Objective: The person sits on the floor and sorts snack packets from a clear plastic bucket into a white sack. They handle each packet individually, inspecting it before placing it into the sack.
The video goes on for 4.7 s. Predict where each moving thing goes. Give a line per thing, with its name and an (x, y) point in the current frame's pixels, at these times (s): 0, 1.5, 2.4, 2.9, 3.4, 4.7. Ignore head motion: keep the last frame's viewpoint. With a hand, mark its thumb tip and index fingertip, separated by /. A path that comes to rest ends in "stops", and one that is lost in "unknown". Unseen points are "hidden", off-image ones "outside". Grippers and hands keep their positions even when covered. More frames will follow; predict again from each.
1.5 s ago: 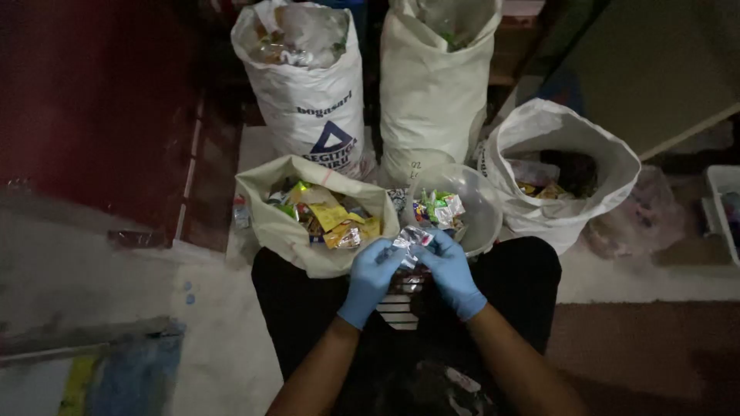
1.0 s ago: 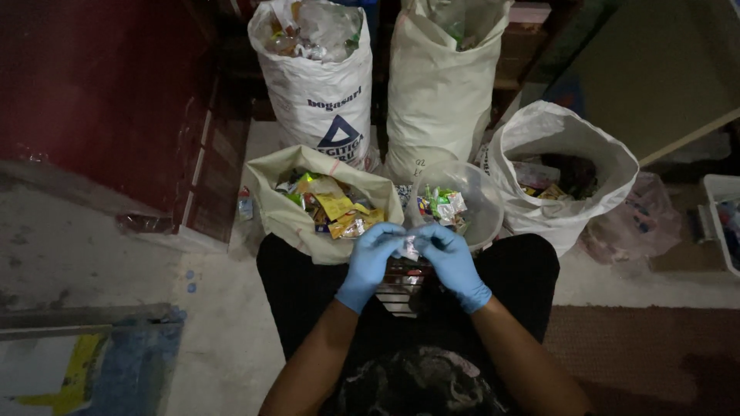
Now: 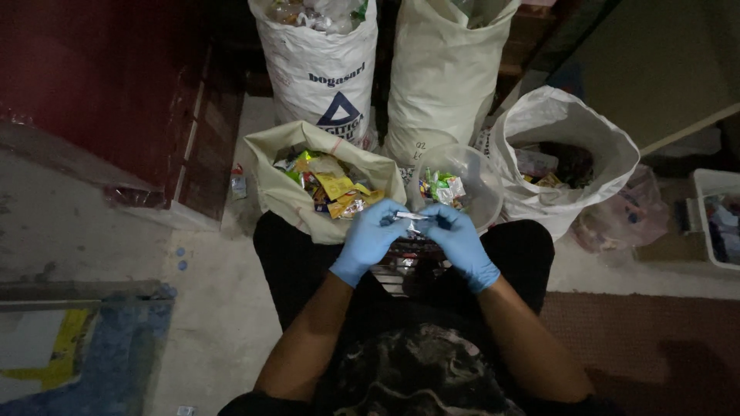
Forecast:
small silver foil wrapper: (409, 218) (399, 236) hidden hidden hidden hidden
blue Smax snack packet: hidden hidden (423, 193) (458, 179) (464, 198) (428, 170)
left hand: (411, 221)/(410, 214) (405, 238)/(404, 230) (378, 203)/(375, 188) (451, 206)/(445, 179) (457, 195)/(447, 171) (402, 179)/(404, 172)
right hand: (416, 226)/(418, 213) (403, 242)/(403, 239) (419, 196)/(421, 185) (473, 191)/(473, 187) (479, 200)/(476, 199) (429, 213)/(427, 186)

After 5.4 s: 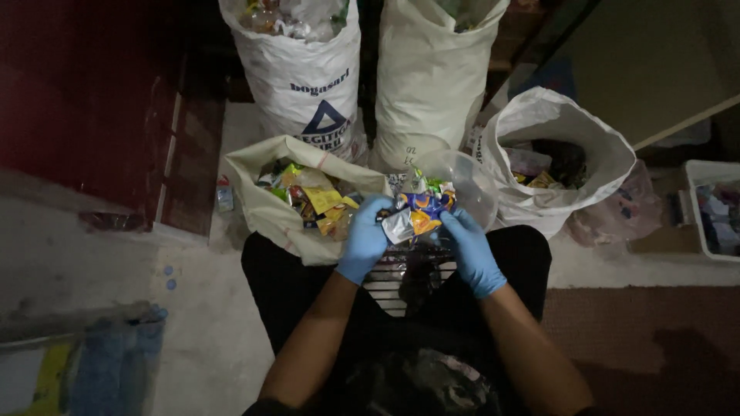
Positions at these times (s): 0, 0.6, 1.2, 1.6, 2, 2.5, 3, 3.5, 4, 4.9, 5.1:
blue Smax snack packet: (419, 211) (410, 201) (411, 225) (419, 226) (421, 225) (416, 213) (406, 224) (412, 212) (409, 219) (421, 201) (415, 222)
left hand: (409, 217)/(392, 204) (371, 203)/(367, 199) (400, 198)/(395, 192) (399, 200)/(383, 191) (402, 206)/(397, 213) (376, 195)/(372, 205) (372, 196)/(367, 207) (367, 190)/(364, 199) (399, 186)/(397, 184) (402, 201)/(397, 187) (391, 194)/(399, 188)
right hand: (438, 211)/(439, 214) (447, 214)/(447, 214) (444, 216)/(444, 216) (455, 210)/(451, 216) (453, 208)/(449, 215) (460, 201)/(457, 211) (444, 221)/(450, 215) (463, 198)/(460, 207) (417, 210)/(418, 195) (444, 206)/(444, 184) (446, 212)/(440, 204)

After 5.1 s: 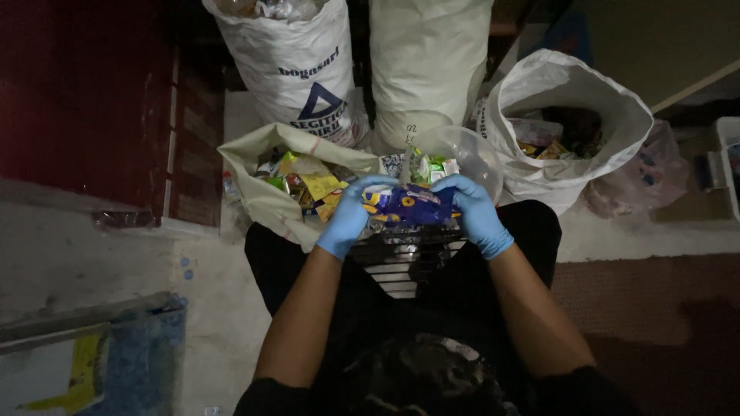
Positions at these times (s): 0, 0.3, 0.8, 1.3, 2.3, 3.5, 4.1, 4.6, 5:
blue Smax snack packet: (412, 205) (416, 204) (417, 206) (394, 189) (399, 215) (370, 218) (372, 211) (375, 223) (379, 224)
left hand: (384, 176)/(393, 170) (373, 198)/(395, 199) (401, 218)/(390, 169) (382, 178)/(391, 168) (393, 213)/(390, 193) (369, 217)/(371, 208) (359, 201)/(357, 197) (362, 202)/(362, 200) (373, 201)/(368, 203)
right hand: (444, 192)/(437, 184) (471, 168)/(436, 174) (429, 202)/(424, 186) (389, 214)/(386, 190) (408, 205)/(409, 192) (376, 236)/(369, 209) (395, 236)/(405, 197) (407, 253)/(388, 235) (386, 253)/(384, 256)

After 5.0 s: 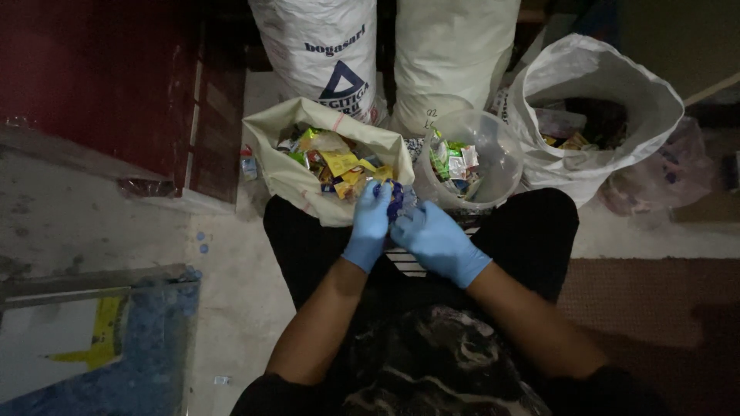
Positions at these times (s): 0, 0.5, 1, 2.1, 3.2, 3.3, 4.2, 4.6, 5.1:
blue Smax snack packet: (397, 201) (401, 212) (408, 206) (409, 225) (301, 133) (304, 133) (304, 143) stops
small green wrapper: hidden hidden hidden hidden hidden hidden (441, 138) (460, 141) (455, 195)
left hand: (391, 180)/(386, 181) (407, 211)/(412, 199) (418, 213)/(414, 205) (412, 222)/(411, 187) (304, 128)/(303, 123) (305, 133)/(303, 129) (325, 169)/(321, 152) (388, 184)/(388, 166) (474, 209)/(457, 186)
right hand: (403, 228)/(401, 230) (400, 212)/(411, 216) (410, 197)/(417, 193) (409, 232)/(402, 212) (437, 194)/(433, 187) (436, 192)/(436, 185) (429, 140)/(435, 145) (460, 128)/(460, 135) (452, 188)/(445, 183)

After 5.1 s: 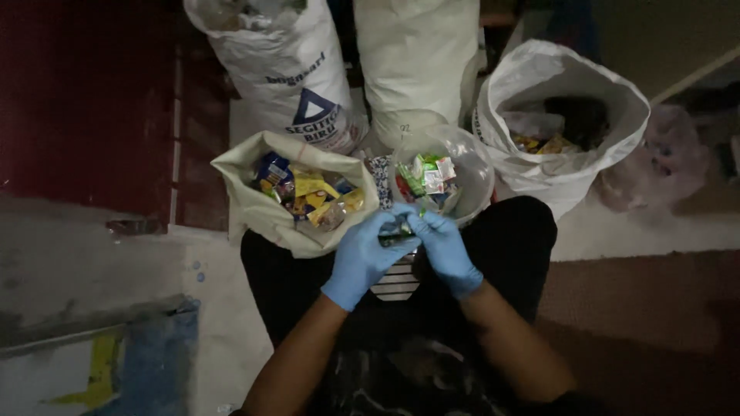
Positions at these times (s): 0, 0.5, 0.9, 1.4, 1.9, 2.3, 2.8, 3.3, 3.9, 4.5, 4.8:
small green wrapper: (405, 225) (382, 246) (377, 249) (303, 228) hidden hidden hidden hidden hidden hidden hidden
cream and green sachet with red logo: hidden hidden hidden hidden (406, 182) (412, 171) (424, 151) (410, 159) (413, 173) (412, 186) (389, 205)
left hand: (422, 240)/(405, 216) (374, 260)/(373, 259) (367, 263)/(368, 260) (311, 227)/(308, 228) (322, 224)/(309, 234) (329, 220)/(320, 227) (435, 182)/(405, 144) (424, 164)/(411, 174) (397, 156)/(398, 168) (422, 201)/(404, 150) (394, 216)/(392, 185)
right hand: (402, 217)/(397, 212) (384, 232)/(382, 247) (388, 229)/(390, 239) (439, 210)/(435, 223) (420, 186)/(427, 186) (430, 163)/(437, 174) (440, 155)/(440, 149) (422, 179)/(433, 178) (417, 178)/(412, 174) (401, 192)/(399, 182) (391, 207)/(388, 186)

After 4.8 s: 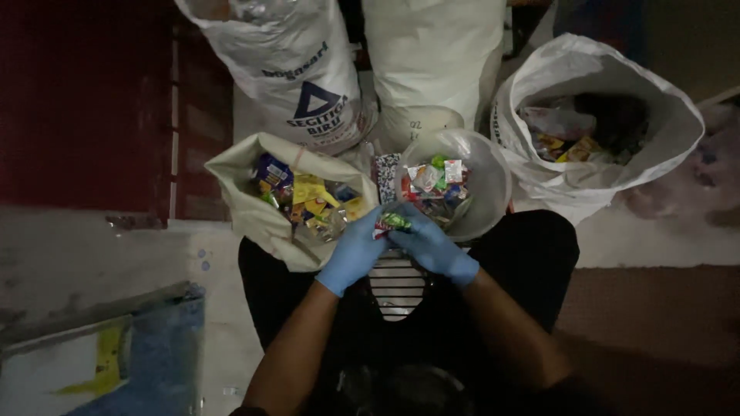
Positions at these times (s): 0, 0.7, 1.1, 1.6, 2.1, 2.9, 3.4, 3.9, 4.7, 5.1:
cream and green sachet with red logo: (392, 224) (373, 243) (373, 256) (350, 263) (356, 277) (357, 288) (309, 233) (326, 222) stops
silver and red wrapper: (423, 177) (423, 177) (423, 177) (423, 177) (423, 177) (423, 177) (423, 177) (423, 177) (410, 187) (419, 181)
left hand: (398, 237)/(397, 202) (361, 264)/(365, 222) (386, 249)/(382, 231) (360, 256)/(360, 236) (349, 287)/(351, 263) (356, 296)/(361, 282) (313, 236)/(310, 230) (324, 227)/(322, 211) (301, 253)/(320, 223) (325, 271)/(327, 242)
right hand: (394, 227)/(392, 203) (365, 243)/(370, 243) (375, 254)/(369, 244) (364, 272)/(351, 256) (362, 274)/(364, 281) (352, 296)/(353, 282) (404, 249)/(403, 245) (454, 186)/(451, 182) (423, 192)/(426, 193) (443, 177)/(441, 183)

